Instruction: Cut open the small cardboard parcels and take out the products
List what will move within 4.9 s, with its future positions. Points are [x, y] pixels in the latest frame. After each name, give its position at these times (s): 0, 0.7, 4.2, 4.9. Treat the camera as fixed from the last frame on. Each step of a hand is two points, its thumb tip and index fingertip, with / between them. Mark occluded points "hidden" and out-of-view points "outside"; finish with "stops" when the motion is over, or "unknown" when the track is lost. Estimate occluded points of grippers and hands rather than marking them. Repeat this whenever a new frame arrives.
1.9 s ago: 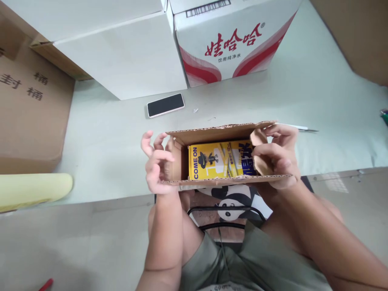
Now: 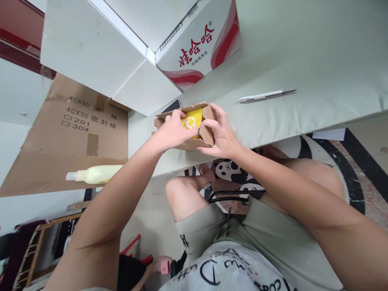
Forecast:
narrow brown cardboard parcel: [185, 128] [196, 128] [228, 49] [227, 22]
yellow product carton: [190, 124] [176, 115] [150, 86] hidden
left hand: [198, 132]/[186, 121] [171, 122]/[155, 100] [159, 130]/[167, 121] [156, 125]/[169, 127]
right hand: [196, 150]/[197, 124] [196, 146]/[199, 112] [243, 92]/[284, 45] unknown

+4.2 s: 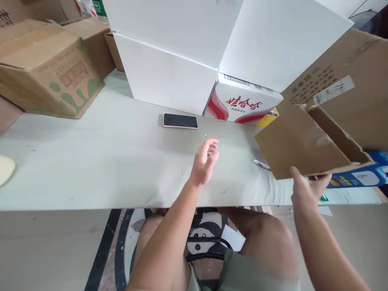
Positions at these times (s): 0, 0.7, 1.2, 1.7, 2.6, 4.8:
narrow brown cardboard parcel: [312, 144] [274, 116] [274, 116] hidden hidden hidden
cardboard parcel with green print: [52, 71] [52, 71] [52, 71] [52, 79] [123, 115] [251, 183]
left hand: [218, 151]/[219, 145] [216, 144]/[222, 153] [184, 152]/[171, 166] [132, 146]/[122, 167] [92, 158]/[93, 183] [222, 149]/[225, 148]

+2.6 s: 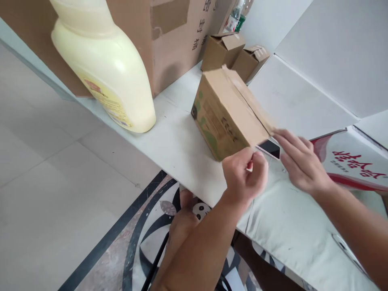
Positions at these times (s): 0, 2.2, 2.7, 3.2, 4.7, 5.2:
white utility knife: [346, 249] hidden hidden hidden outside [386, 252]
cardboard parcel with green print: [230, 113] [341, 260] [342, 260] [338, 259] [320, 250] [308, 252]
left hand: [259, 153]/[246, 173] [350, 206]/[352, 206] [350, 207]/[357, 208] [349, 207]/[355, 208] [359, 209]/[354, 205] [377, 210]/[360, 222]

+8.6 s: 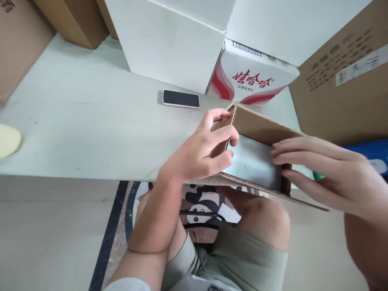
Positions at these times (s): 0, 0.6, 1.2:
cardboard parcel with green print: [264, 158] [251, 156] [263, 165]
pale blue product box: [255, 163] [241, 155] [255, 161]
left hand: [228, 153]/[231, 152] [216, 145]/[216, 149] [222, 149]/[223, 159]
right hand: [283, 168]/[271, 167] [237, 167]/[237, 160] [255, 177]/[260, 156]

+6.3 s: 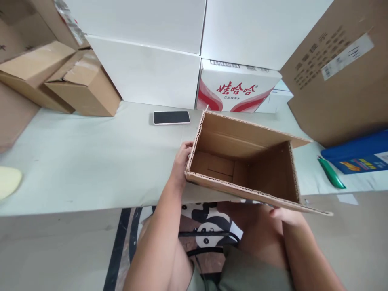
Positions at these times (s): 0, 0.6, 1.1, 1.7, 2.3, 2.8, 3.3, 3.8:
cardboard parcel with green print: [246, 162] [290, 121] [307, 105] [260, 87] [260, 87] [260, 87] hidden hidden
plain taped cardboard parcel: [88, 83] [88, 83] [88, 83] [88, 83] [88, 83] [88, 83] [88, 83] [94, 88]
left hand: [195, 142]/[195, 144] [178, 139]/[185, 138] [185, 140]/[194, 143] [191, 139]/[202, 142] [168, 145]/[181, 147] [148, 143]/[161, 145] [126, 148]/[138, 149] [114, 151]/[125, 153]

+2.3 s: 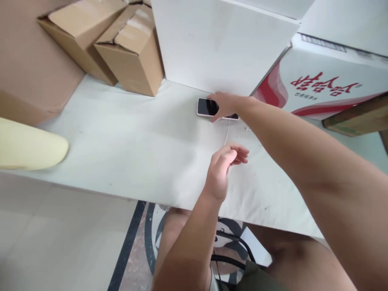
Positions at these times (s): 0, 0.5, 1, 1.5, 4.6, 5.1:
plain taped cardboard parcel: [133, 50] [133, 50] [133, 50] [140, 56] [333, 220] [330, 218]
left hand: [233, 151]/[247, 155] [210, 143]/[224, 148] [182, 144]/[196, 148] [169, 145]/[180, 150] [294, 196]/[283, 182] [295, 193]/[282, 179]
right hand: [209, 123]/[204, 100] [211, 121]/[212, 106] [147, 87]/[141, 64] [133, 78]/[134, 65] unknown

